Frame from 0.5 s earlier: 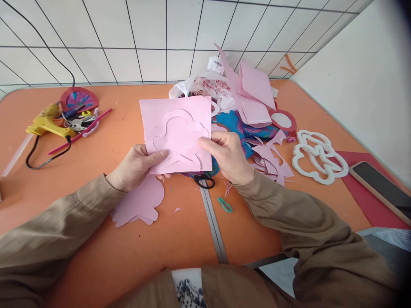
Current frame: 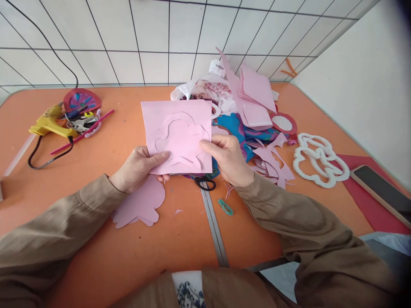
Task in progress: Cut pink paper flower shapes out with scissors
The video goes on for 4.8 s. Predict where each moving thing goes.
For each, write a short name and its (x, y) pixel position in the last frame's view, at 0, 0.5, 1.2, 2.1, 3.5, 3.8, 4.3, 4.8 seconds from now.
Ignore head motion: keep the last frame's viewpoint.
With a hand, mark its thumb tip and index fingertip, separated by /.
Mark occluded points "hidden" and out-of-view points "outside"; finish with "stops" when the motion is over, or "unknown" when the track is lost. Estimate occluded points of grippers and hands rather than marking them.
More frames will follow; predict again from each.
pink paper sheet with flower template: (178, 138) (178, 138) (179, 140) (178, 139) (128, 84) (107, 67) (109, 76) (131, 97)
black-handled scissors: (203, 182) (203, 182) (203, 182) (203, 182) (195, 177) (239, 177) (215, 161) (211, 158)
left hand: (178, 155)/(172, 165) (176, 155)/(171, 167) (177, 156)/(171, 166) (178, 155)/(173, 165) (142, 119)/(140, 126) (128, 110)/(126, 117) (136, 119)/(137, 128) (153, 130)/(152, 138)

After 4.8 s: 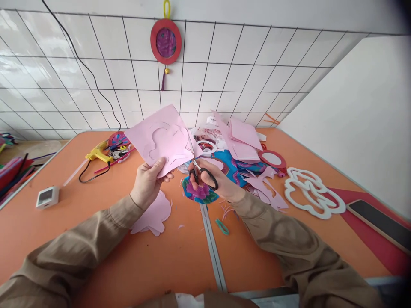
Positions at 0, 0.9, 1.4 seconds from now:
left hand: (171, 157)/(169, 162) (175, 161)/(174, 168) (176, 162)/(175, 169)

